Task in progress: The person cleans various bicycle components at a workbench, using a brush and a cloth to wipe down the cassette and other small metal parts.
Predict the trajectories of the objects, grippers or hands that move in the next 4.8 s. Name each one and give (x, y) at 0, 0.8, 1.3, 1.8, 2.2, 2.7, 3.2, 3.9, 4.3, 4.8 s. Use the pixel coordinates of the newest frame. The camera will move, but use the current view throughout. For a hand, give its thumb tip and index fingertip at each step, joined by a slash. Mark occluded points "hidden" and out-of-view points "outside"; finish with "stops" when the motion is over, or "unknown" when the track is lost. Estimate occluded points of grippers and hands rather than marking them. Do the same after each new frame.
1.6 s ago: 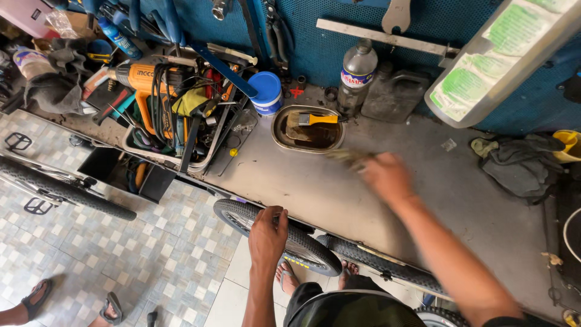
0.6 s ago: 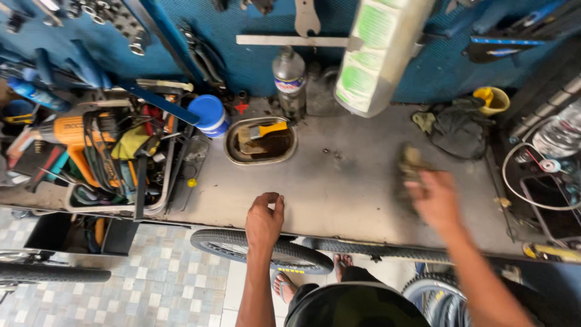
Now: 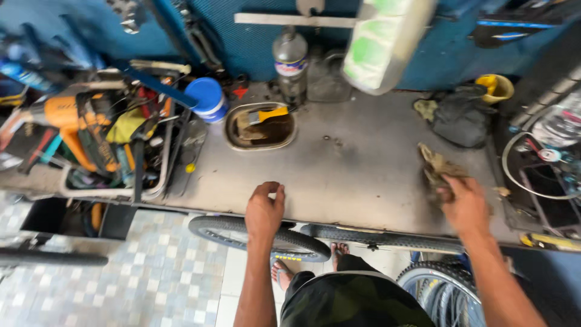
dirty olive-brown cloth: (438, 174) (453, 161) (423, 136) stops
Maxxis rear bicycle wheel with cassette: (261, 239) (261, 239) (249, 246) (247, 249) (261, 245) (229, 312) (171, 242) (182, 238) (185, 228) (150, 286)
small black skewer end nut: hidden hidden hidden hidden hidden hidden hidden outside (185, 320) outside
left hand: (281, 187)/(277, 185) (271, 199)/(265, 190) (203, 226)/(206, 232) (166, 284)/(158, 264) (166, 316)/(153, 299) outside outside unknown
right hand: (443, 192)/(440, 174) (461, 162)/(467, 150) (284, 180)/(290, 177) (236, 252)/(226, 226) (255, 256)/(256, 229) outside/(182, 326) (359, 181)/(356, 164) (251, 254)/(230, 275) (260, 254)/(252, 266) (199, 326)/(202, 277)

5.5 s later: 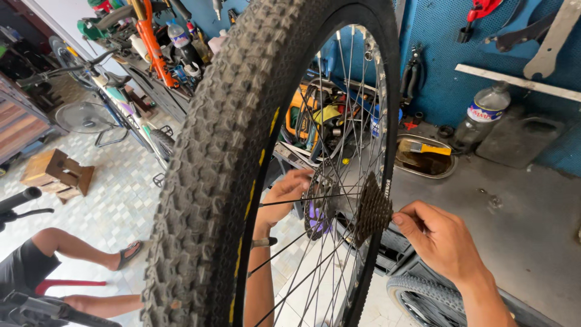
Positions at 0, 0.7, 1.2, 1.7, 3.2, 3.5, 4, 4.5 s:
Maxxis rear bicycle wheel with cassette: (345, 204) (346, 204) (343, 202) (342, 200) (341, 195) stops
quick-release skewer rod: hidden (398, 213) (397, 210) (391, 209) (392, 206) stops
small black skewer end nut: (396, 218) (408, 215) (405, 212) (401, 212) (404, 207) stops
left hand: (308, 185)/(314, 184) (259, 173)/(303, 171) (261, 173)/(296, 194) (260, 169)/(298, 197) (265, 168)/(303, 173) (262, 168)/(301, 174) (266, 168)/(300, 178) (298, 184)/(306, 190)
right hand: (396, 218)/(402, 218) (396, 220)/(404, 207) (396, 221)/(403, 204) (394, 222)/(398, 202) (393, 217)/(397, 201) stops

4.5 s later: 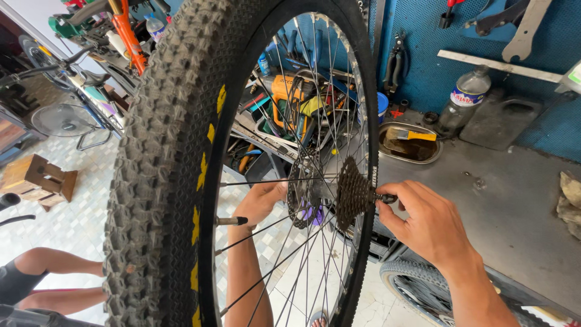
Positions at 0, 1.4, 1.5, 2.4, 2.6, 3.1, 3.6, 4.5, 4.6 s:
Maxxis rear bicycle wheel with cassette: (327, 191) (307, 189) (304, 190) (310, 195) (315, 190) (311, 197) (313, 192) (313, 184) (312, 186)
quick-release skewer rod: (379, 196) hidden hidden (255, 186) (237, 193) (347, 230) (355, 215) (381, 230) (422, 235)
small black skewer end nut: (389, 198) (421, 198) (420, 198) hidden hidden hidden hidden hidden hidden
left hand: (287, 181)/(295, 186) (281, 192)/(286, 187) (280, 191)/(282, 192) (245, 179)/(244, 197) (214, 190)/(222, 205) (307, 216)/(301, 220) (318, 214)/(316, 207) (323, 191)/(340, 188) (328, 192)/(345, 194)
right hand: (378, 207)/(381, 192) (410, 204)/(414, 193) (409, 203)/(413, 192) (350, 188)/(349, 186) (351, 189)/(349, 183) (378, 220)/(376, 219) (365, 224)/(370, 217) (403, 240)/(408, 232) (431, 241)/(435, 233)

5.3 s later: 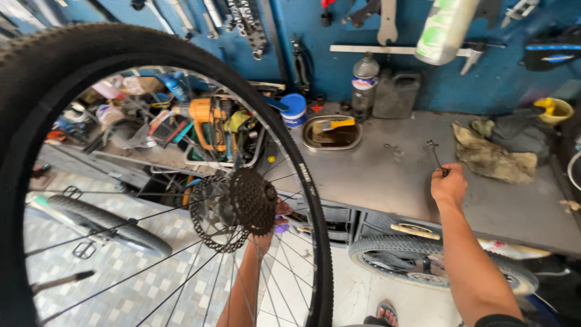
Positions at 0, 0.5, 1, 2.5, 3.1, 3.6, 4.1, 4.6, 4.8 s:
Maxxis rear bicycle wheel with cassette: (227, 207) (229, 209) (242, 207) (196, 228) (194, 232) (203, 228) (230, 198) (201, 211) (194, 214)
quick-release skewer rod: (437, 158) (493, 187) (475, 180) hidden hidden hidden hidden hidden hidden
left hand: (271, 210)/(279, 202) (270, 212)/(281, 203) (280, 211)/(283, 205) outside outside outside outside outside outside
right hand: (438, 170)/(445, 169) (501, 200)/(513, 197) (307, 210)/(304, 191) (292, 134)/(300, 142) (301, 128)/(303, 129) (322, 131)/(314, 138) (323, 128)/(322, 129) (238, 233)/(242, 192) (229, 232)/(232, 194)

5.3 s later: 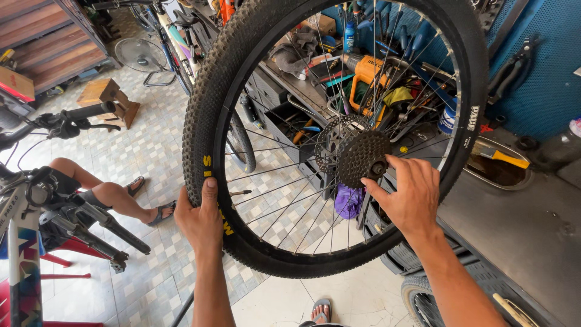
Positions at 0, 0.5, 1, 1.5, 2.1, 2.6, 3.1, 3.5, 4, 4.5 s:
Maxxis rear bicycle wheel with cassette: (354, 153) (354, 154) (354, 154) (353, 153) (352, 149) (351, 151) (351, 152) (350, 151) (351, 154) (343, 182)
left hand: (211, 177)/(206, 183) (212, 178)/(208, 186) (212, 178)/(207, 186) (212, 178)/(208, 187) (208, 178)/(206, 184) (210, 180)/(206, 186) (210, 181)/(207, 186) (209, 181)/(208, 189) (211, 184)/(207, 187) (221, 215)/(222, 214)
right hand: (364, 182)/(388, 158) (364, 184)/(388, 160) (365, 184)/(390, 160) (362, 185)/(392, 158) (318, 246)/(343, 233) (356, 188)/(389, 144) (352, 187)/(378, 141) (352, 186)/(378, 143) (353, 190)/(382, 142) (440, 110)/(455, 70)

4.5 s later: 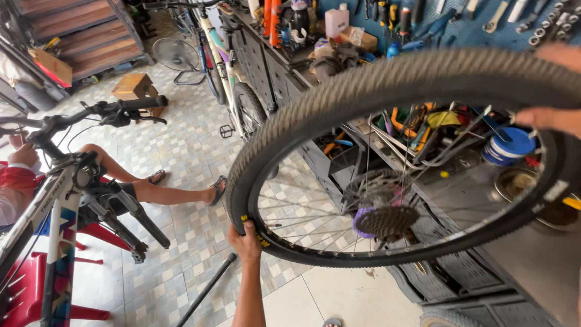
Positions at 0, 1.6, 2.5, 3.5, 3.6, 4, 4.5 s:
left hand: (249, 217)/(248, 217) (277, 129)/(280, 138) (172, 16)/(171, 19) (148, 17)/(150, 18) (148, 8)/(149, 8) outside outside
right hand: (495, 132)/(513, 92) (314, 154)/(326, 159) (200, 40)/(202, 45) outside outside outside outside

